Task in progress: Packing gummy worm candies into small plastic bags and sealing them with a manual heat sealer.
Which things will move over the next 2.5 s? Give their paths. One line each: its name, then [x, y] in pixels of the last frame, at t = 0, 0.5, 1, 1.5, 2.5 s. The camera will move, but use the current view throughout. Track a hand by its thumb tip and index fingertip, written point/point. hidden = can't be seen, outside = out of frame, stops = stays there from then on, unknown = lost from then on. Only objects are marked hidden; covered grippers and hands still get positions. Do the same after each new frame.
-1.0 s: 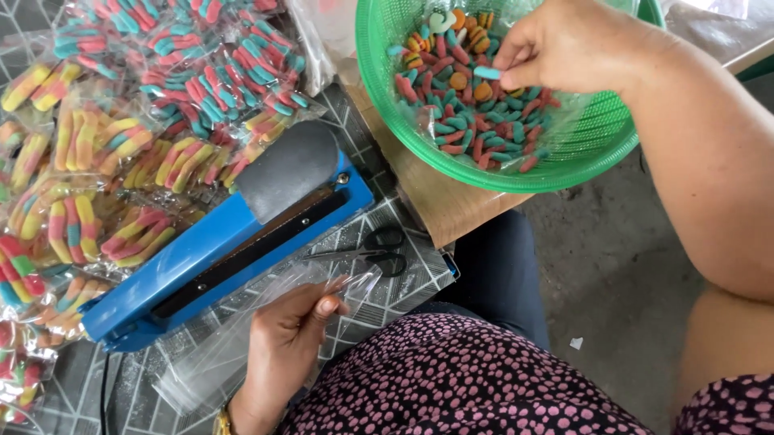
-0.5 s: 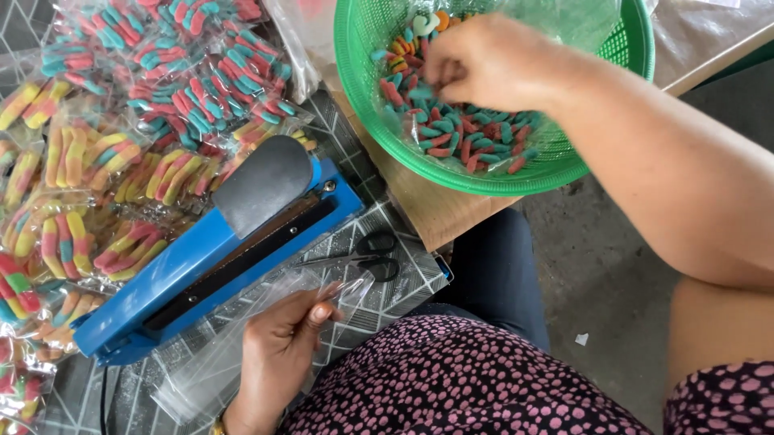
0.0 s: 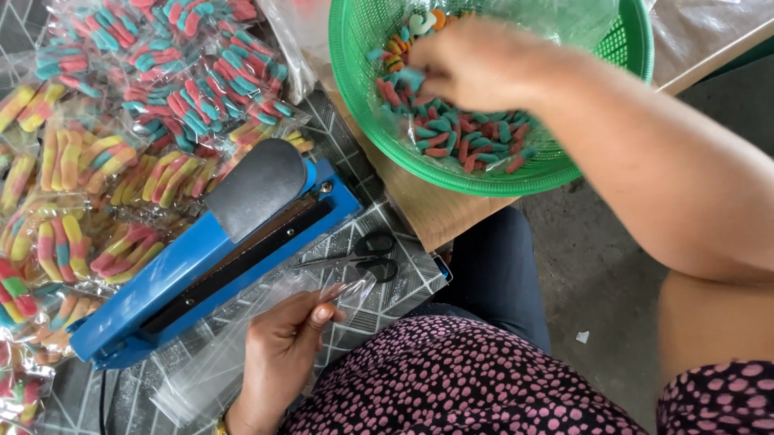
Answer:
handful of blue and pink gummy worms: [412, 80] [436, 74] hidden hidden hidden
left hand: [329, 310]/[341, 291] [328, 305]/[343, 306] [325, 309]/[340, 300] [328, 311]/[335, 289] [327, 306]/[336, 288]
right hand: [428, 91]/[422, 92] [425, 101]/[419, 78] [438, 95]/[439, 93] [454, 102]/[438, 85] [472, 119]/[435, 108]

